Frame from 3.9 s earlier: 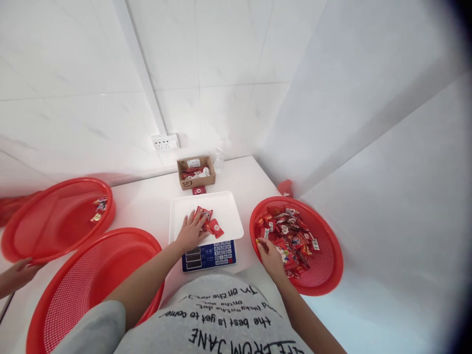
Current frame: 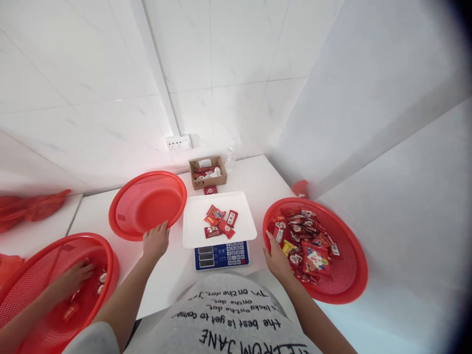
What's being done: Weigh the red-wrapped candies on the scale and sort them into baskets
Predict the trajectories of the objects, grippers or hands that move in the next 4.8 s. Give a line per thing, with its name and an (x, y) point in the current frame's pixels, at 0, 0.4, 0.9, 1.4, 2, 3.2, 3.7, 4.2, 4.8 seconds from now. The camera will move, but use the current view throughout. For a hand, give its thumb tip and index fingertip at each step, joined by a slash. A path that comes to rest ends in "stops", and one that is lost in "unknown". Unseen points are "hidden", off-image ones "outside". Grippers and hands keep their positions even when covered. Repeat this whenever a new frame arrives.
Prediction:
red plastic basket: (148, 205) (144, 213) stops
dark red candy packet: (212, 232) (212, 232) (215, 231) (188, 224) (153, 215) stops
small orange-red candy: (211, 220) (211, 220) (211, 220) (211, 220) (211, 220) (211, 220) (201, 218) (194, 217) (161, 225)
left hand: (167, 228)/(167, 222) (180, 226)/(176, 218) (213, 234)/(215, 229) (183, 218)/(186, 212) (200, 220)/(205, 218) (189, 209)/(195, 203) (223, 230)/(227, 220) (193, 221)/(196, 214) (224, 236)/(232, 231)

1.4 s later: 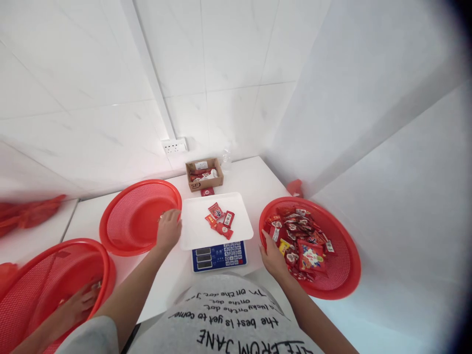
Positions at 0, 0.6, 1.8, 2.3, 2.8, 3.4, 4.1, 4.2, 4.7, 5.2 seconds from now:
dark red candy packet: (185, 226) (150, 218) stops
red candy packet with round logo: (225, 231) (225, 231) (225, 231) (225, 231) (225, 231) (227, 231) (194, 229) (189, 228) (167, 227) (167, 227)
small orange-red candy: (211, 220) (211, 220) (211, 220) (199, 219) (191, 219) (158, 228) stops
red candy packet with white label: (228, 219) (228, 219) (228, 219) (228, 219) (228, 219) (228, 219) (228, 219) (228, 221) (215, 228) (167, 213)
left hand: (181, 220)/(183, 214) (197, 221)/(202, 219) (186, 211)/(192, 205) (220, 231)/(224, 221) (190, 223)/(193, 216) (221, 237)/(229, 231) (172, 230)/(169, 222) (181, 234)/(180, 225) (210, 242)/(212, 237) (166, 214)/(172, 214)
right hand: (261, 244)/(262, 230) (262, 244)/(261, 230) (262, 244)/(262, 230) (261, 244)/(261, 230) (262, 244)/(262, 231) (262, 244)/(261, 230) (243, 233)/(235, 219) (238, 229)/(227, 216) (215, 232)/(211, 227) (267, 235)/(264, 227)

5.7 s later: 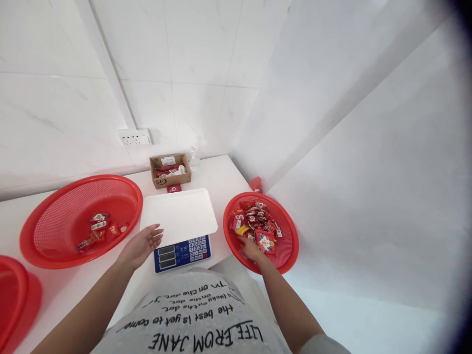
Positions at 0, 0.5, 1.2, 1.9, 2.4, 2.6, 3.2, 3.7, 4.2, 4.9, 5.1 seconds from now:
yellow candy: (242, 230) hidden hidden hidden (244, 223) (248, 220) (181, 239) (162, 232) (168, 216) stops
dark red candy packet: hidden hidden hidden hidden hidden hidden (195, 226) (189, 224) stops
small orange-red candy: hidden hidden hidden hidden hidden hidden hidden (202, 231) (197, 223) (188, 225) (181, 229)
left hand: (155, 228)/(158, 226) (166, 243)/(166, 241) (174, 248)/(172, 249) (176, 246)/(175, 247) (176, 244)/(174, 246) (179, 244)/(177, 246) (185, 241)/(184, 239) (168, 228)/(167, 231) (178, 236)/(179, 233) (179, 234)/(182, 225) (181, 230)/(185, 222)
right hand: (242, 245)/(236, 238) (243, 223)/(245, 212) (236, 218)/(238, 209) (234, 222)/(235, 212) (246, 213)/(243, 210) (252, 213)/(251, 207) (198, 227)/(200, 219) (201, 222)/(202, 216) (205, 239)/(202, 237) (193, 235)/(192, 222) (200, 231)/(198, 222)

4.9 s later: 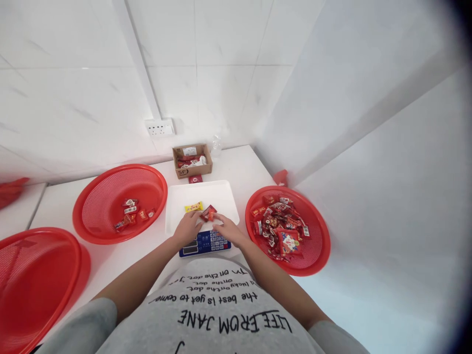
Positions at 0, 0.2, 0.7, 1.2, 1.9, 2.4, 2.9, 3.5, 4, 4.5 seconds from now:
dark red candy packet: (209, 212) (210, 213) (207, 212) (207, 212) (207, 212) (207, 212) (207, 210) (203, 202) stops
small orange-red candy: (211, 215) (204, 219) (200, 220) stops
large red packet with gold emblem: hidden hidden hidden hidden (258, 226) (239, 209) (221, 213) (215, 213) stops
left hand: (203, 223)/(205, 215) (204, 220)/(208, 212) (204, 223)/(207, 221) (198, 233)/(200, 231) (196, 233)/(199, 231) (195, 234)/(198, 230) (201, 225)/(207, 217) (200, 226)/(200, 210) (191, 235)/(191, 223) (193, 235)/(194, 224)
right hand: (216, 226)/(215, 213) (223, 223)/(220, 213) (257, 232)/(258, 221) (254, 233)/(252, 224) (254, 229)/(254, 217) (241, 211)/(242, 198) (221, 227)/(214, 217) (235, 212)/(229, 203) (252, 222)/(248, 213) (255, 219)/(257, 219)

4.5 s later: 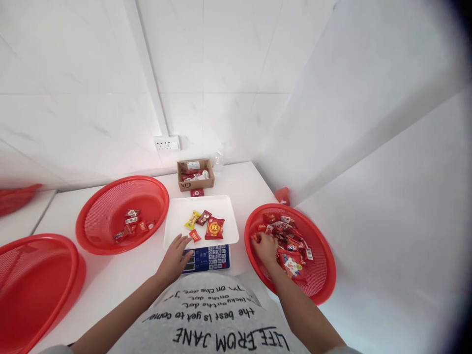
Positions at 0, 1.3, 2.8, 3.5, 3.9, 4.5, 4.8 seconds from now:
red plastic basket: (122, 214) (122, 214) (122, 214) (82, 215) outside stops
red plastic basket: (33, 295) (33, 295) (33, 295) (33, 295) (84, 259) (110, 241) (116, 232)
small orange-red candy: (257, 238) hidden (197, 227) stops
left hand: (190, 250)/(192, 239) (213, 233)/(211, 215) (100, 256)/(95, 243) unknown
right hand: (255, 237)/(257, 236) (245, 250)/(247, 238) stops

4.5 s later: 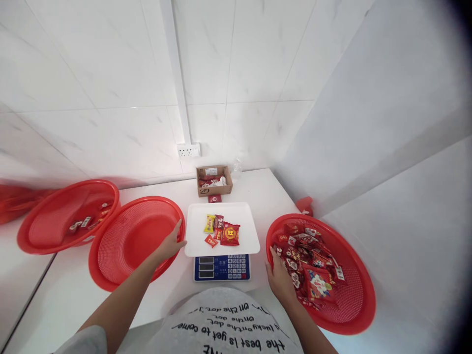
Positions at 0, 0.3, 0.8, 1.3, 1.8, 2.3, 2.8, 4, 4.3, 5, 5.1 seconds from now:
red plastic basket: (137, 242) (143, 234) stops
yellow candy: (209, 223) (209, 223) (209, 223) (209, 223) (209, 223) (213, 219) (187, 215) (163, 226) stops
small orange-red candy: (211, 241) (211, 241) (211, 241) (213, 240) (193, 230) (154, 230) stops
left hand: (187, 239)/(180, 220) (186, 240)/(183, 221) (185, 239)/(185, 223) (210, 245)/(216, 239) (195, 232)/(195, 228) (213, 228)/(212, 221) (189, 222)/(186, 212) (189, 229)/(191, 224) (216, 233)/(223, 220) (179, 234)/(179, 224) (179, 245)/(176, 234)
right hand: (268, 261)/(269, 248) (268, 261)/(270, 248) (268, 261)/(269, 248) (268, 261)/(269, 247) (268, 261)/(269, 247) (268, 261)/(269, 247) (268, 261)/(269, 247) (268, 261)/(269, 248) (268, 261)/(269, 247) (261, 257)/(261, 243) (250, 252)/(250, 238)

